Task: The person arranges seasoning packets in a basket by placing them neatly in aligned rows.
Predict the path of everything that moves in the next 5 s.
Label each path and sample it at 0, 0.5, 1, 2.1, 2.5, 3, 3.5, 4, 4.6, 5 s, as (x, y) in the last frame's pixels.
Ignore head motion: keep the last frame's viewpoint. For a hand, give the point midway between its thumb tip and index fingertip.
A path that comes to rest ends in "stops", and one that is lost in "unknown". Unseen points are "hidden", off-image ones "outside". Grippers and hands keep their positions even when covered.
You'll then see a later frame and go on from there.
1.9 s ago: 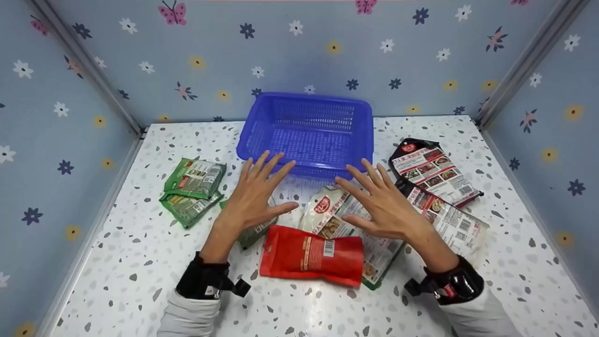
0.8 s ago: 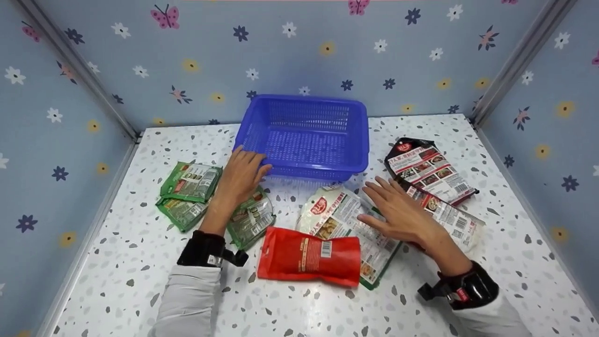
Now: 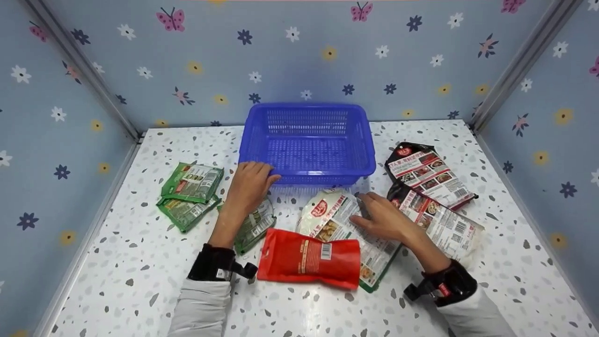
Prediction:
white and green seasoning pouch: (351, 237) (356, 242) (360, 243) (346, 183) (340, 162) (347, 157) (340, 165) (339, 166) (338, 164) (317, 150)
left hand: (270, 170) (272, 170) (272, 170) (272, 171) (273, 168) (289, 158) (324, 179) (325, 180) (322, 179) (304, 167)
right hand: (347, 201) (346, 210) (351, 207) (367, 161) (367, 146) (373, 142) (368, 146) (367, 147) (363, 145) (366, 141)

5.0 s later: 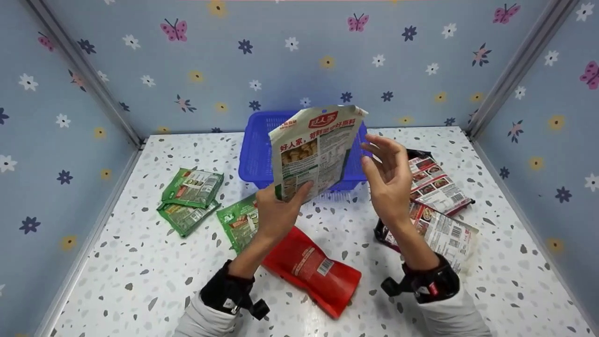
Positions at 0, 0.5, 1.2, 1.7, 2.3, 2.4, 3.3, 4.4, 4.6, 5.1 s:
white and green seasoning pouch: (315, 154) (322, 153) (338, 171) (340, 169) (357, 154) (366, 149) (390, 138) (370, 121) (367, 126) (362, 131)
left hand: (302, 172) (284, 168) (310, 179) (311, 179) (313, 185) (303, 177) (274, 176) stops
right hand: (362, 146) (332, 171) (340, 170) (344, 165) (372, 148) (381, 142) (406, 134) (374, 111) (367, 117) (360, 124)

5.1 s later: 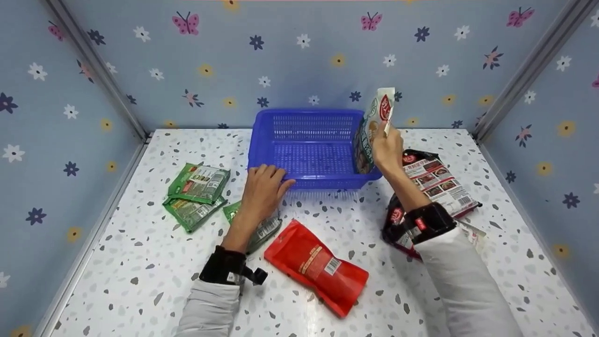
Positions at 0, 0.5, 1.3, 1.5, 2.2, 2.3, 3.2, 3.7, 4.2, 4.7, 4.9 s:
black and cream seasoning pouch: (406, 228) (406, 228) (406, 228) (406, 228) (406, 228) (406, 228) (406, 228) (406, 228) (406, 228) (441, 241) (441, 243)
right hand: (371, 124) (363, 122) (364, 121) (367, 123) (372, 120) (374, 120) (389, 162) (401, 193) (406, 208) stops

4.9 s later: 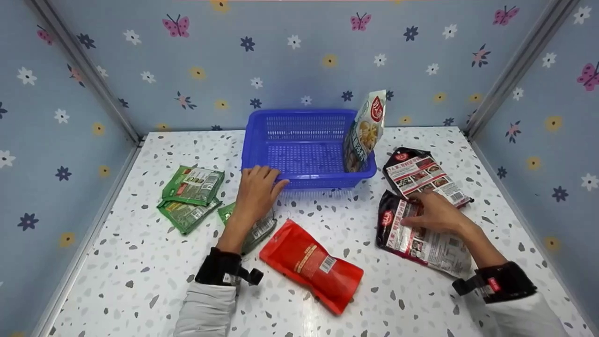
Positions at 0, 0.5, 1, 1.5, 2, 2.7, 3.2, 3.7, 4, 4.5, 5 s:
black and cream seasoning pouch: (424, 235) (424, 235) (427, 236) (421, 234) (399, 215) (375, 180) (362, 166) (352, 168) (351, 166) (344, 166) (325, 148)
left hand: (278, 174) (278, 174) (278, 174) (278, 174) (278, 173) (298, 172) (326, 184) (332, 189) (330, 188) (326, 186) (309, 171)
right hand: (396, 205) (400, 208) (407, 205) (401, 202) (386, 183) (371, 154) (362, 140) (361, 139) (359, 139) (357, 139) (354, 141)

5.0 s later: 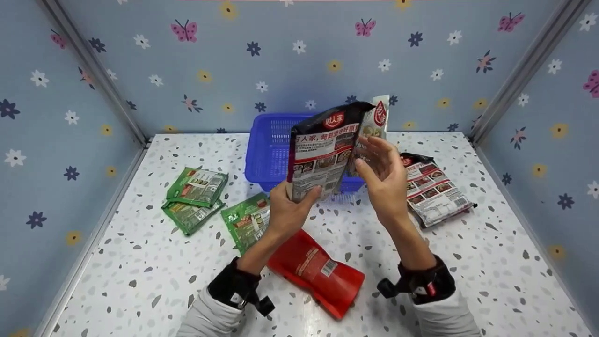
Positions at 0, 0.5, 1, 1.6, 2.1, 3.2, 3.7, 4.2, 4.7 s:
black and cream seasoning pouch: (325, 153) (322, 150) (330, 157) (336, 163) (337, 164) (363, 156) (384, 148) stops
left hand: (312, 175) (295, 166) (295, 169) (311, 175) (313, 178) (324, 187) (289, 169) (281, 172) (280, 176)
right hand: (356, 146) (339, 157) (332, 165) (346, 155) (356, 155) (386, 144) (407, 135) stops

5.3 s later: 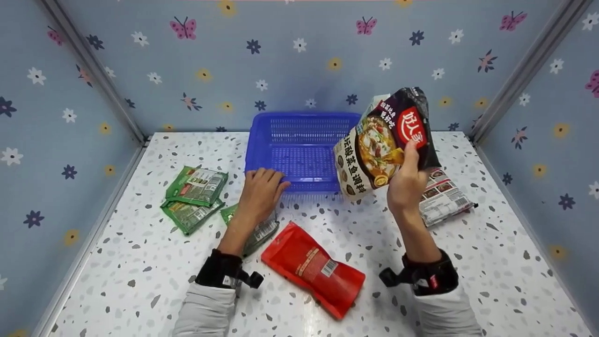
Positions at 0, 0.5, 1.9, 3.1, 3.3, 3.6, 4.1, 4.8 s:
black and cream seasoning pouch: (384, 145) (372, 120) (353, 129) stops
right hand: (400, 130) (386, 98) (350, 102) (345, 112) (345, 112) (343, 116) (336, 122) (342, 121)

